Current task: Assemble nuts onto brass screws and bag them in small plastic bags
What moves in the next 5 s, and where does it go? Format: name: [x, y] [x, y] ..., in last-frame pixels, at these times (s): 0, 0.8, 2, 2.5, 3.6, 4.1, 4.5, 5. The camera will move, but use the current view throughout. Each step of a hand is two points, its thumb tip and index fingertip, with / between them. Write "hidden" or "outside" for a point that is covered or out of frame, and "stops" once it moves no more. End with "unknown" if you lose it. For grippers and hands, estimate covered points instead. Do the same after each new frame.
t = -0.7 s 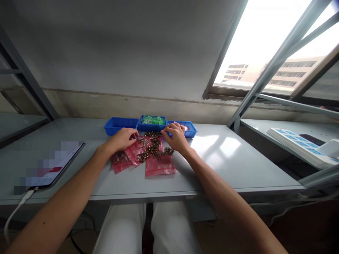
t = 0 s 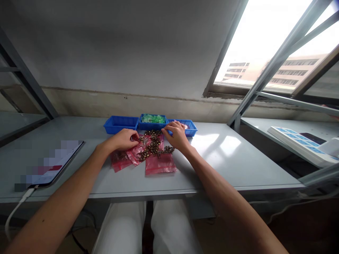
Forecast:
small pink plastic bag of screws: [136, 151] [140, 143] [155, 126] [154, 125] [151, 129] [148, 129] [162, 115] [175, 126]
left hand: [138, 142]/[138, 141] [137, 132]/[137, 132] [147, 125]/[145, 121] [149, 127]/[144, 129] [147, 130]/[142, 125] [145, 129]/[142, 125] [147, 130]/[145, 128] [149, 131]/[146, 131]
right hand: [163, 129]/[162, 133] [163, 129]/[163, 133] [157, 130]/[155, 126] [158, 127]/[160, 127] [159, 126]/[159, 129] [150, 139]/[153, 118] [171, 121]/[165, 116] [180, 126]/[174, 128]

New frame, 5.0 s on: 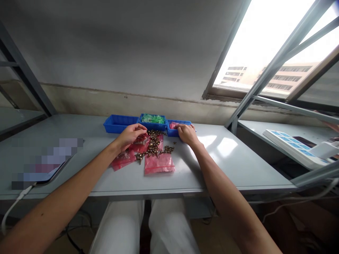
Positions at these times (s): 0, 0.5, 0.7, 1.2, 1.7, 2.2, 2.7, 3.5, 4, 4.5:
small pink plastic bag of screws: [175, 126] [174, 127] [182, 127] stops
small pink plastic bag of screws: [138, 147] [138, 147] [138, 147] [142, 146] [142, 146] [144, 136] [147, 135] [153, 129] stops
left hand: [149, 131]/[146, 130] [146, 131]/[145, 131] [143, 133]/[146, 133] [148, 145]/[146, 143] [146, 144]/[145, 142] [142, 135]/[143, 134] [143, 130]/[141, 124] [146, 127]/[144, 126] [142, 129]/[145, 128] [148, 130]/[147, 127]
right hand: [179, 127]/[174, 128] [174, 126]/[174, 129] [174, 126]/[172, 126] [161, 129]/[158, 129] [161, 129]/[159, 130] [162, 128]/[160, 129] [159, 129]/[158, 125] [161, 130]/[158, 129] [167, 129]/[160, 127] [163, 129]/[160, 125]

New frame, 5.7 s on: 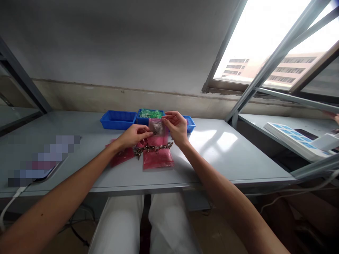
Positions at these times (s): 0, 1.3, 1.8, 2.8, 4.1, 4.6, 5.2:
small pink plastic bag of screws: [156, 127] [175, 119] [173, 121] [174, 120] [180, 120] stops
small pink plastic bag of screws: [158, 159] [158, 159] [158, 159] [160, 160] [147, 133] [151, 126] [150, 130]
left hand: [155, 134]/[150, 137] [152, 132]/[151, 135] [151, 133]/[151, 135] [161, 167]/[164, 154] [147, 125]/[147, 128] [148, 122]/[145, 125] [147, 121]/[145, 127]
right hand: [163, 118]/[166, 114] [181, 115]/[175, 114] [173, 119]/[175, 126] [171, 119]/[169, 121] [154, 129]/[152, 124] [158, 125]/[163, 127] [158, 124]/[156, 127]

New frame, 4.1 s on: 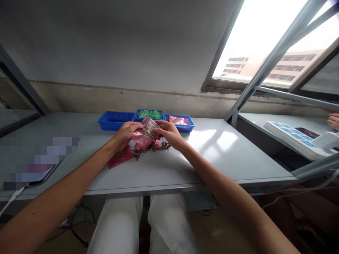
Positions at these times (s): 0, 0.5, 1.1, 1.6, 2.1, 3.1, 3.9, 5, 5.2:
small pink plastic bag of screws: [146, 133] [150, 127] [150, 130] [150, 130] [151, 130] [153, 125] [183, 116] [177, 119] [174, 117]
left hand: [146, 125]/[146, 129] [147, 123]/[144, 125] [145, 122]/[144, 127] [144, 122]/[144, 127] [146, 123]/[144, 131] [147, 124]/[144, 130] [148, 128]/[146, 131] [141, 130]/[140, 131] [132, 138]/[132, 135]
right hand: [153, 129]/[151, 124] [157, 126]/[161, 128] [156, 125]/[155, 128] [158, 122]/[159, 131] [160, 121]/[161, 130] [161, 120]/[157, 123] [185, 116]/[191, 108] [169, 123]/[171, 127] [169, 123]/[169, 125]

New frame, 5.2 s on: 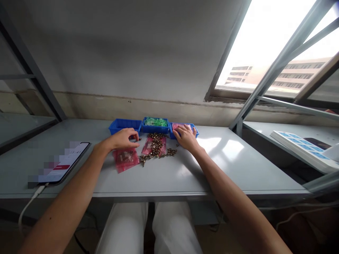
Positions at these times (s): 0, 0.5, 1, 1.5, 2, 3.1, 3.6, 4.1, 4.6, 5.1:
small pink plastic bag of screws: [126, 159] [126, 159] [126, 160] [136, 139] [152, 139] [156, 136] [156, 138] [158, 139] [156, 140] [186, 124]
left hand: [139, 145]/[139, 142] [128, 154]/[136, 151] [128, 153]/[129, 151] [134, 135]/[130, 134] [151, 136]/[146, 129] [149, 129]/[147, 135] [150, 131]/[148, 135] [151, 134]/[151, 136] [155, 136]/[152, 139] [155, 145]/[154, 143]
right hand: [174, 131]/[174, 133] [171, 131]/[170, 129] [171, 130]/[170, 129] [168, 131]/[167, 129] [157, 140]/[156, 135] [162, 134]/[160, 138] [161, 137]/[161, 138] [164, 131]/[163, 135] [159, 138]/[160, 138] [188, 123]/[192, 118]

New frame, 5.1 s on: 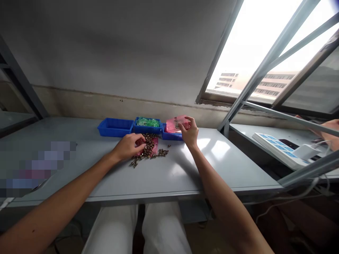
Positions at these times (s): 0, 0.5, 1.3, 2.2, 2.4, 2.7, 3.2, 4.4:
small pink plastic bag of screws: [150, 147] [150, 147] [150, 147] [148, 150] [144, 150] [143, 149] [152, 149] [144, 142]
pile of brass screws: [148, 147] [148, 147] [144, 146] [147, 139] stops
left hand: [146, 145]/[145, 144] [151, 155]/[150, 148] [146, 149]/[146, 148] [149, 153]/[151, 151] [144, 149]/[147, 149] [138, 145]/[140, 147] [145, 148]/[145, 147] [140, 133]/[139, 137]
right hand: [179, 124]/[183, 118] [168, 130]/[169, 132] [143, 157]/[141, 141] [156, 144]/[154, 144] [151, 146]/[147, 144] [150, 144]/[150, 145] [149, 145]/[150, 146] [150, 142]/[154, 149]

